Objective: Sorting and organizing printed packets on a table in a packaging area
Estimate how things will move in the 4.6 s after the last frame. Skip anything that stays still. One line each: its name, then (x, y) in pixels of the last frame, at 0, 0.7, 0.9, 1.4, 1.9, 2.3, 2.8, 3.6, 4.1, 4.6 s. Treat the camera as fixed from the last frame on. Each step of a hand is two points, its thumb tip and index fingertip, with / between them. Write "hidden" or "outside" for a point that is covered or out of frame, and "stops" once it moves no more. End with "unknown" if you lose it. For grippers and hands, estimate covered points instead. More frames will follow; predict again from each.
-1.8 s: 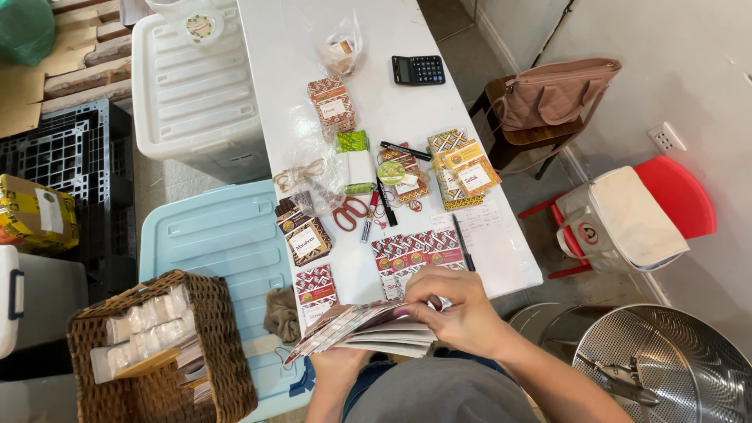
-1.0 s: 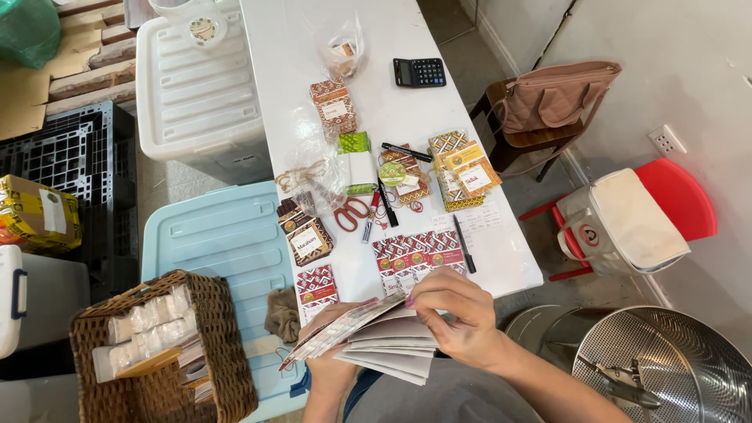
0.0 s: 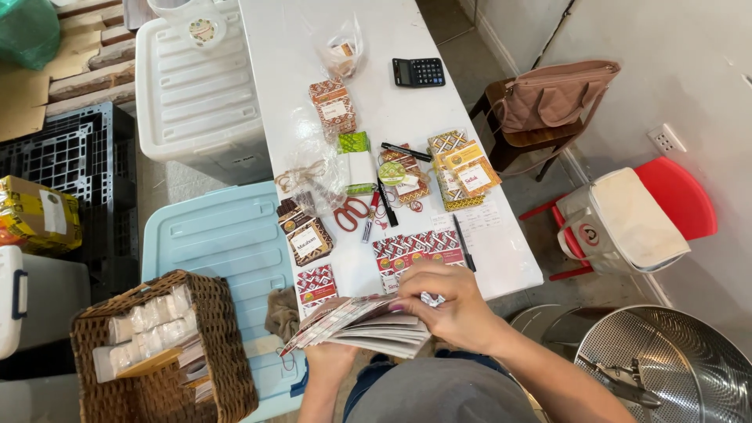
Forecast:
fanned bunch of red patterned packets: (358, 325) (371, 349) (370, 349) (357, 309) (364, 320) (355, 306) (372, 311) (297, 349) (281, 345) (282, 330)
small stack of red patterned packets: hidden hidden hidden hidden (407, 286) (393, 329) (410, 337) (410, 308) (366, 297) (360, 300)
left hand: (372, 320)/(353, 303) (356, 327)/(359, 316) (356, 328)/(356, 316) (380, 313)/(357, 289) (369, 313)/(372, 303) (372, 319)/(350, 303) (392, 317)/(375, 298) (298, 342)/(284, 341) (281, 338)/(267, 335) (278, 322)/(270, 321)
right hand: (388, 304)/(396, 304) (413, 317)/(415, 316) (415, 318)/(413, 319) (390, 303)/(387, 285) (414, 292)/(410, 270) (395, 336)/(400, 296) (403, 312)/(394, 288) (413, 302)/(414, 284) (372, 294)/(375, 270) (376, 297)/(365, 274)

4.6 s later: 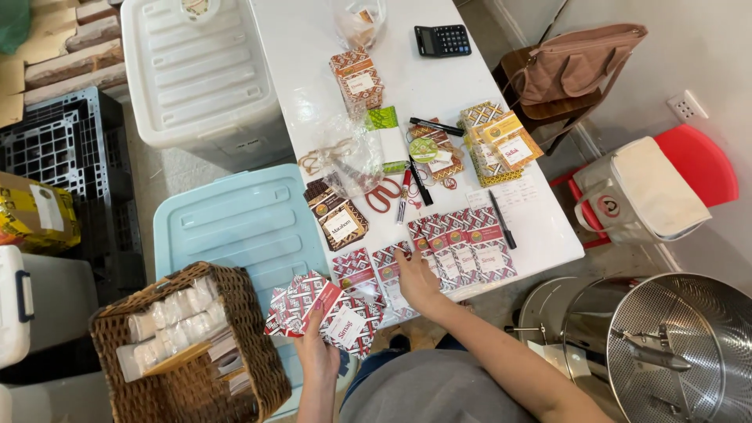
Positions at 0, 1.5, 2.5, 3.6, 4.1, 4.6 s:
fanned bunch of red patterned packets: (323, 315) (343, 296) (362, 303) (358, 312) (352, 311) (348, 309)
small stack of red patterned packets: (395, 281) hidden hidden (379, 289) stops
left hand: (320, 307)/(309, 307) (372, 331)/(363, 294) (371, 326)/(375, 299) (381, 333)/(364, 302) (376, 329)/(357, 300) (375, 326)/(357, 301)
right hand: (413, 276)/(398, 254) (365, 308)/(357, 272) (372, 292)/(371, 288) (373, 301)/(370, 292) (380, 292)/(386, 294) (382, 294)/(387, 278)

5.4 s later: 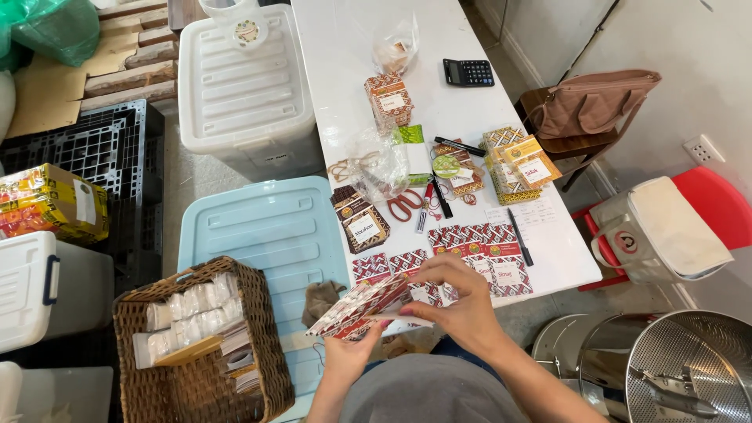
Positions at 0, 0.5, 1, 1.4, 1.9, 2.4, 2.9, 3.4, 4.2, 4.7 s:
left hand: (385, 323)/(379, 306) (389, 326)/(377, 305) (386, 321)/(372, 299) (388, 316)/(374, 294) (389, 320)/(369, 295) (384, 320)/(360, 295) (390, 329)/(370, 300) (390, 329)/(365, 295) (386, 333)/(364, 293) (398, 334)/(392, 320)
right hand: (402, 308)/(409, 282) (413, 286)/(407, 284) (423, 283)/(412, 277) (427, 270)/(422, 299) (406, 280)/(407, 278) (430, 294)/(420, 303) (408, 293)/(419, 300) (417, 292)/(411, 294) (425, 318)/(411, 310) (398, 301)/(419, 303)

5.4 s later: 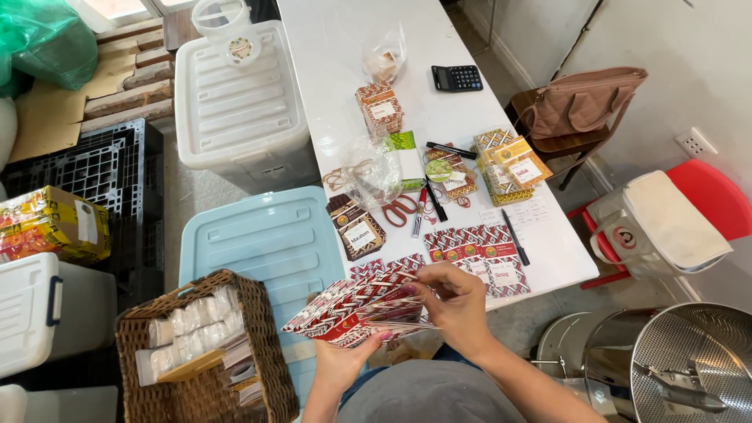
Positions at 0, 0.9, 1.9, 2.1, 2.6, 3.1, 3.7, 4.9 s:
fanned bunch of red patterned packets: (355, 309) (349, 307) (352, 317) (351, 318) (350, 328) (359, 329) (353, 323) (348, 310)
left hand: (386, 332)/(366, 302) (379, 327)/(362, 306) (380, 328)/(367, 303) (378, 329)/(363, 304) (367, 335)/(335, 296) (379, 327)/(380, 308) (372, 329)/(360, 303) (376, 322)/(367, 301)
right hand: (409, 285)/(416, 280) (422, 299)/(423, 301) (413, 312)/(412, 305) (419, 316)/(416, 312) (417, 333)/(399, 338) (402, 312)/(410, 310) (414, 317)/(400, 320) (404, 307)/(403, 305)

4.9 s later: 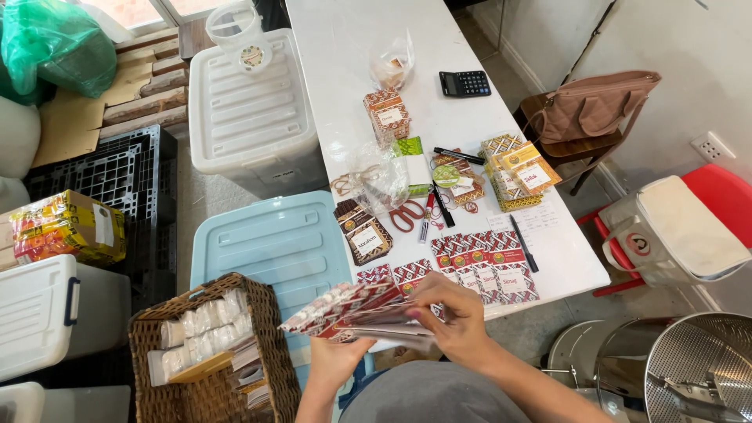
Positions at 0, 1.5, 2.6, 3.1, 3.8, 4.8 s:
fanned bunch of red patterned packets: (353, 314) (377, 319) (384, 316) (409, 307) (438, 294) (465, 297)
small stack of red patterned packets: hidden hidden hidden hidden (511, 285) (556, 292)
left hand: (381, 326)/(372, 305) (393, 328)/(389, 303) (401, 334)/(393, 312) (428, 327)/(420, 305) (456, 296)/(442, 316) (478, 302)/(476, 299)
right hand: (408, 312)/(408, 310) (399, 306)/(405, 310) (425, 305)/(427, 300) (465, 307)/(463, 313) (516, 280)/(506, 257) (561, 286)/(568, 247)

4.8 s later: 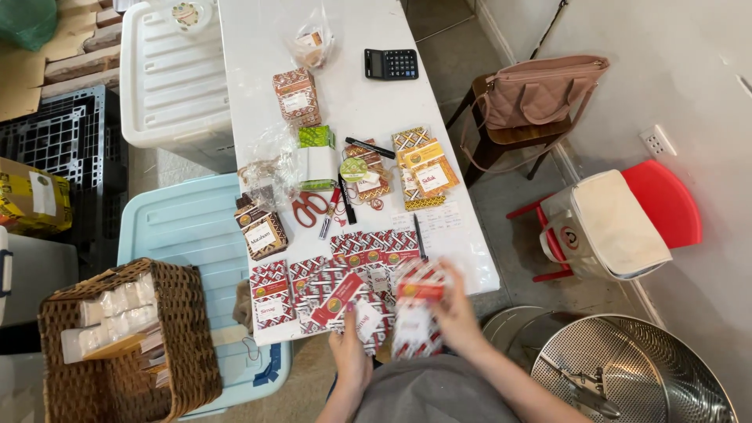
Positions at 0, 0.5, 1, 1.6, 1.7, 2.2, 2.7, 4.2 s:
fanned bunch of red patterned packets: (341, 302) (313, 299) (304, 302) (276, 307) (275, 307) (263, 306) (255, 307) (275, 304)
small stack of red patterned packets: (418, 305) (456, 272) stops
left hand: (350, 308)/(354, 304) (322, 309)/(316, 298) (313, 310)/(307, 298) (289, 314)/(284, 303) (287, 314)/(283, 304) (277, 312)/(276, 302) (269, 314)/(267, 303) (295, 327)/(293, 300)
right hand: (424, 300)/(440, 259) (464, 267)/(470, 238) (458, 266)/(470, 240) (461, 263)/(466, 241) (451, 266)/(452, 250) (423, 295)/(399, 272) (433, 291)/(416, 271) (296, 293)/(292, 284)

